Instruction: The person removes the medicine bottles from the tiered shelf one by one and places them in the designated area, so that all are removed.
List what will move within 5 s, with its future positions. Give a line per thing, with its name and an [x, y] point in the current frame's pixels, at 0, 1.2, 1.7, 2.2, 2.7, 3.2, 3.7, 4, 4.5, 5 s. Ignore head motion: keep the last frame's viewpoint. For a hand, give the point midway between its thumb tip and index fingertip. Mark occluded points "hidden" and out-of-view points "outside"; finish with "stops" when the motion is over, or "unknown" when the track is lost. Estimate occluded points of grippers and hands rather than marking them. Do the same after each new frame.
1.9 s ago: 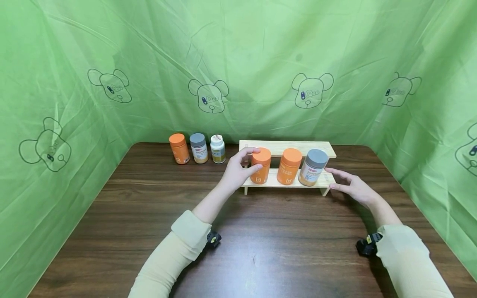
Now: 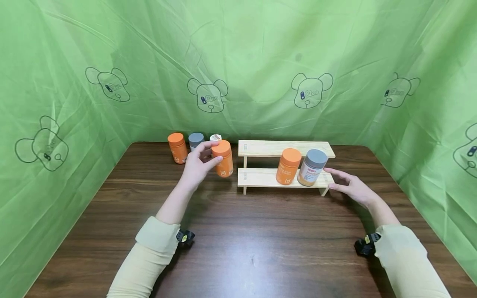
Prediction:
left hand: [218, 151] [212, 157] [212, 157] [210, 151] [216, 145] [229, 142] [251, 146] [267, 148] [282, 152] [291, 155]

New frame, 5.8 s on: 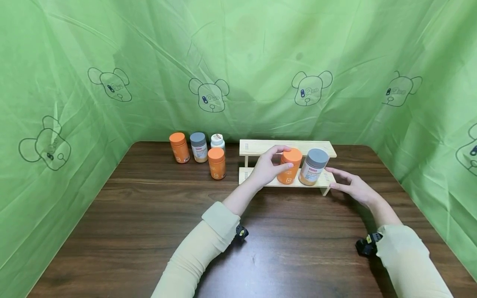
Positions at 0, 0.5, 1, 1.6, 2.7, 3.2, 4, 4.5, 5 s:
orange medicine bottle: [289, 166] [286, 167] [281, 167] [266, 165] [223, 157] [205, 157] [194, 161] [197, 163] [198, 163]
left hand: [292, 157] [289, 156] [282, 156] [265, 154] [217, 145] [198, 147] [189, 153] stops

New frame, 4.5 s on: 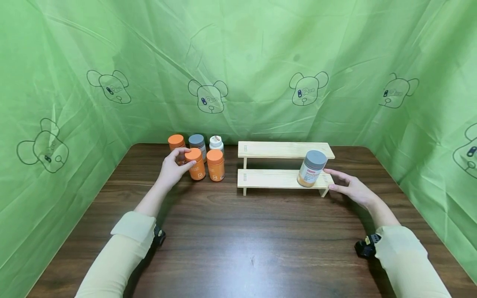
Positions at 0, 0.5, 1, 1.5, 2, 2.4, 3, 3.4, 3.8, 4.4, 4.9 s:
left hand: [190, 155] [190, 156] [196, 147] [219, 140] [245, 132] [268, 134] [295, 142] [306, 148] [314, 157] stops

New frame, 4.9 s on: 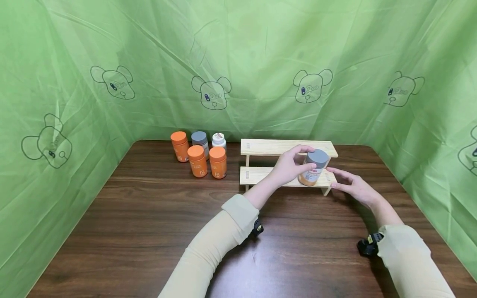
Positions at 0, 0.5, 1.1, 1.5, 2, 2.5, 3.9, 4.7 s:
gray-capped medicine bottle: [313, 167] [307, 164] [301, 161] [291, 154] [272, 149] [249, 143] [176, 145] [177, 158]
left hand: [316, 158] [310, 154] [302, 149] [291, 141] [270, 136] [244, 130] [165, 135] [169, 150]

